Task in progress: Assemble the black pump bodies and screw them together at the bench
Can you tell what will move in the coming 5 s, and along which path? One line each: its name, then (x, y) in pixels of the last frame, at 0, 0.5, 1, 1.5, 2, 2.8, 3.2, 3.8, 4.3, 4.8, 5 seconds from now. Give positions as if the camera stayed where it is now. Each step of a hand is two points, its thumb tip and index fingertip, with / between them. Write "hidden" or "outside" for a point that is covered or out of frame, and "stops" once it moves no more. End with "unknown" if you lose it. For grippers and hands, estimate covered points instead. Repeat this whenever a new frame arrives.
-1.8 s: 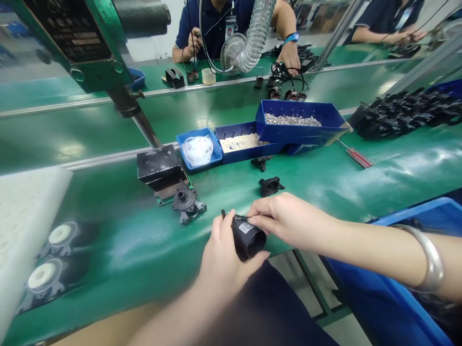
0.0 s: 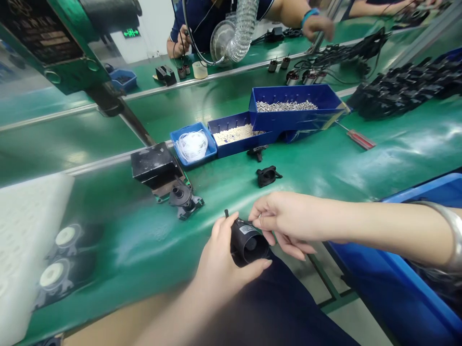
black pump body with white label: (248, 242) (246, 237) (246, 238) (246, 242) (249, 239) (252, 241) (251, 241) (250, 234) (251, 230) (256, 245) (252, 246)
black tweezers: (249, 222) (260, 229) (272, 237) (272, 241) (283, 239) hidden hidden (270, 194) (301, 175) (309, 181) (309, 181)
left hand: (263, 262)/(237, 215) (259, 249)/(233, 209) (238, 229)/(241, 214) (237, 225)/(242, 218) (238, 224)/(242, 218) (239, 224)/(243, 218) (239, 224)/(242, 219) (238, 213)/(237, 209) (237, 209)/(239, 208) (241, 218)/(248, 221) (239, 220)/(247, 225)
right hand: (256, 227)/(264, 237) (256, 228)/(254, 235) (255, 233)/(247, 236) (257, 235)/(253, 240) (264, 237)/(258, 238) (266, 229)/(265, 237) (264, 233)/(264, 239) (275, 202)/(274, 202) (305, 181)/(304, 174) (261, 223)/(246, 216) (258, 227)/(244, 222)

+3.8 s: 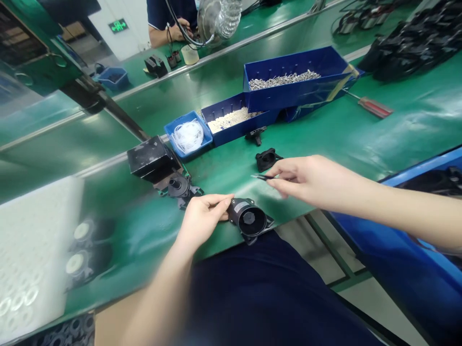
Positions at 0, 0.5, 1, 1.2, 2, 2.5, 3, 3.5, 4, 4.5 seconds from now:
black pump body with white label: (248, 218) (250, 215) (254, 228) (250, 230) (251, 232) (242, 222) (243, 212) (241, 217) (233, 219) (229, 220)
black tweezers: (270, 178) (305, 155) (313, 161) stops
left hand: (235, 199)/(235, 196) (234, 195)/(237, 194) (238, 204)/(246, 207) (236, 206)/(245, 210) (237, 207)/(247, 210) (248, 220)/(242, 201) (249, 217)/(244, 203) (243, 221)/(241, 209) (233, 220)/(233, 208) (227, 222)/(227, 210)
right hand: (272, 184)/(271, 185) (306, 160)/(306, 153) (258, 206)/(245, 202) (256, 211)/(242, 208) (256, 215)/(242, 210) (256, 213)/(248, 196) (255, 208)/(259, 178) (254, 220)/(255, 189) (245, 222)/(247, 195) (239, 227)/(242, 200)

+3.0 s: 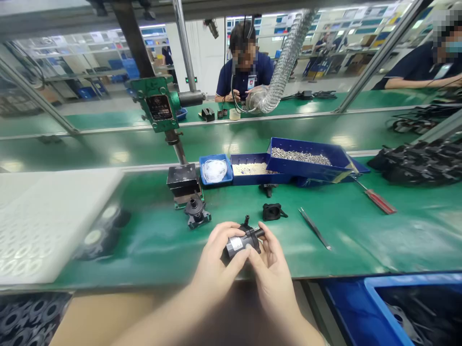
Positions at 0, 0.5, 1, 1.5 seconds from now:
black pump body with white label: (240, 246) (238, 249) (231, 249) (227, 248)
left hand: (244, 251)/(244, 238) (239, 251)/(240, 241) (231, 249)/(233, 238) (226, 248)/(229, 238)
right hand: (251, 246)/(261, 223) (247, 255)/(255, 231) (240, 255)/(248, 233) (234, 258)/(243, 235)

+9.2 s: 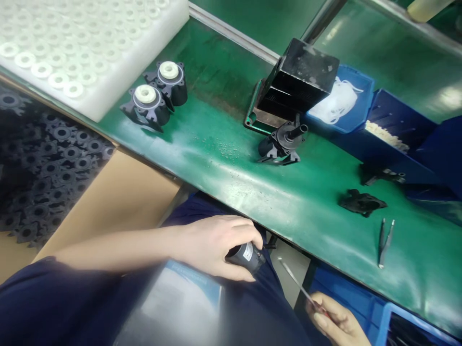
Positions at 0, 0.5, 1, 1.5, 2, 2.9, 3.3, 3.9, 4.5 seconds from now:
black pump body with white label: (248, 257) (265, 271) (264, 284) (255, 276) (249, 261) (237, 263) (233, 267) (236, 266) (233, 263)
red-handled screwdriver: hidden (293, 262) (279, 259) (274, 256) (268, 258) (293, 282) (294, 297) (292, 298) (290, 292)
left hand: (254, 286)/(260, 253) (262, 282)/(278, 263) (268, 285)/(278, 274) (263, 282)/(273, 270) (256, 272)/(271, 261) (246, 268)/(257, 254) (245, 272)/(252, 257) (246, 273)/(254, 258) (241, 269)/(254, 258)

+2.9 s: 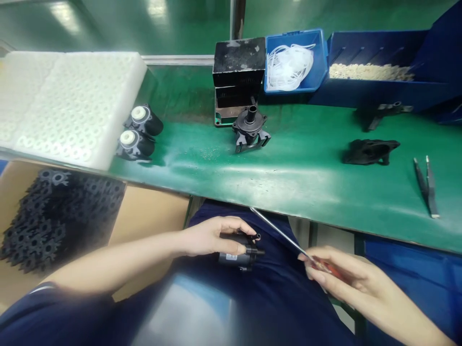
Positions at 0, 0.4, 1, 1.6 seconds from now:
red-handled screwdriver: (310, 259) (323, 277) (323, 279) (321, 274)
right hand: (309, 272)/(300, 262) (333, 288)/(324, 276) (335, 291)/(323, 277) (335, 284)/(324, 271)

